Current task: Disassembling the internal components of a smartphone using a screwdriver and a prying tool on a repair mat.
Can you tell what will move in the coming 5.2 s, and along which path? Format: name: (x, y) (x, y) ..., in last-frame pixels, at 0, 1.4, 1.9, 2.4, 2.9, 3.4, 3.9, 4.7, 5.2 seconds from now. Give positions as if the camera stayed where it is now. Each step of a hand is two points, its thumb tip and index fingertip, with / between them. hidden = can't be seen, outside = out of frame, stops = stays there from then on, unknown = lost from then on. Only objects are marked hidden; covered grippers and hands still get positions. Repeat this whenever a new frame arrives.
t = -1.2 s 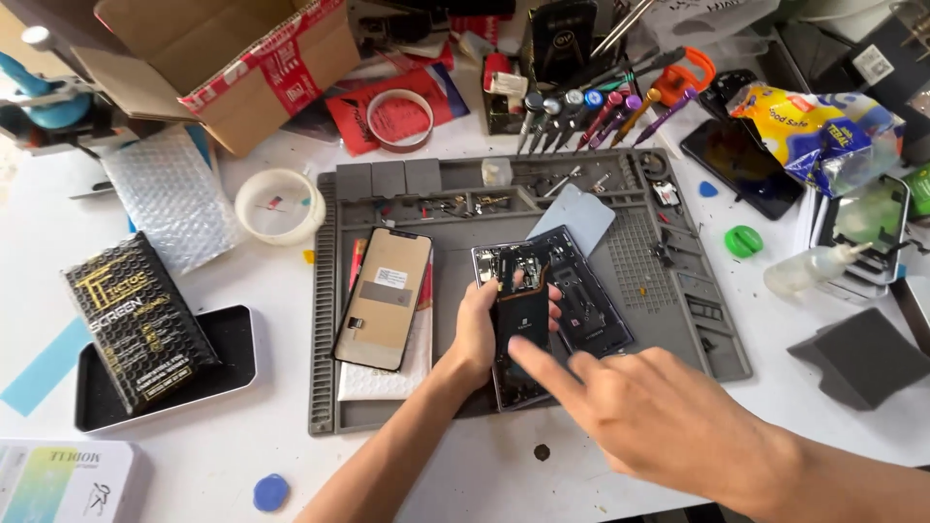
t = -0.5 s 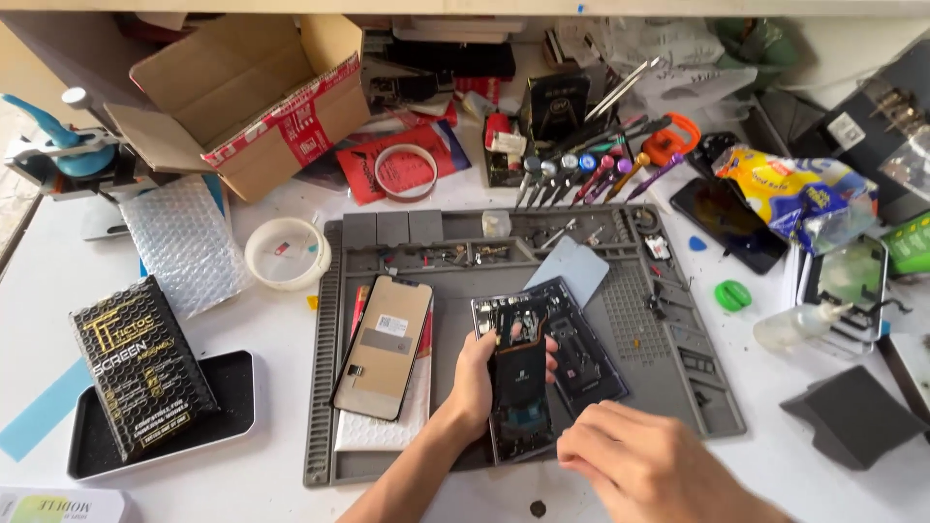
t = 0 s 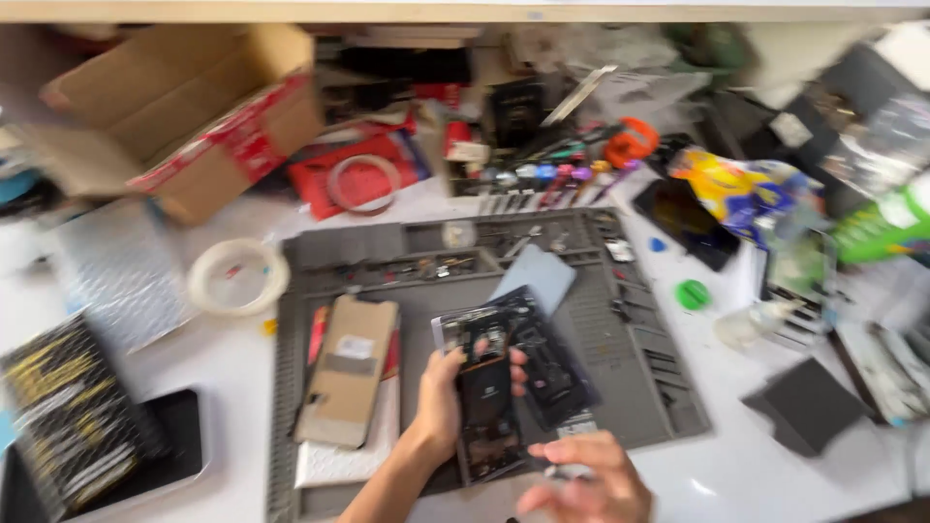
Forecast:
opened smartphone with exposed internals: (487, 395) (475, 392) (472, 394) (471, 390) (472, 392) (466, 388) (473, 392) (472, 382) (469, 382)
silver precision screwdriver with black cap: (570, 474) (554, 463) (560, 464) (550, 457) (602, 448) (516, 446) (528, 414) (617, 397) (582, 444)
left hand: (462, 354)/(497, 357) (436, 333)/(496, 331) (431, 331)/(495, 333) (424, 322)/(500, 327) stops
right hand: (503, 503)/(554, 496) (535, 471)/(575, 470) (548, 468)/(580, 462) (544, 452)/(583, 454) (588, 448)/(674, 427) (521, 448)/(516, 446) (542, 402)/(542, 391) (601, 403)/(656, 377) (566, 452)/(619, 430)

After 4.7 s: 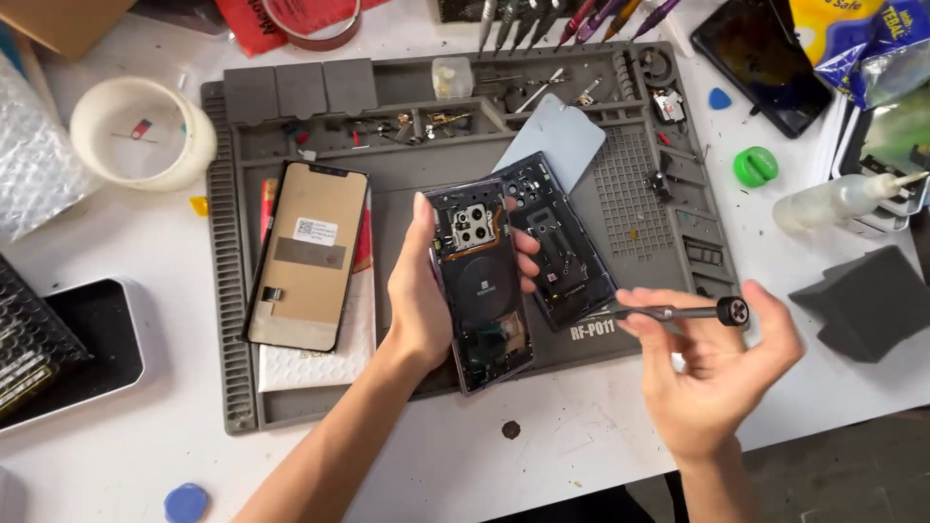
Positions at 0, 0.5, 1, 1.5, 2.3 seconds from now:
silver precision screwdriver with black cap: (671, 312) (621, 370) (616, 387) (589, 379) (586, 375)
left hand: (419, 200)/(518, 212) (419, 201)/(517, 211) (412, 199)/(518, 209) (405, 198)/(510, 212) (399, 205)/(506, 212)
right hand: (644, 317)/(738, 292) (595, 374)/(680, 361) (611, 394)/(662, 408) (595, 366)/(611, 392) (563, 413)/(598, 342)

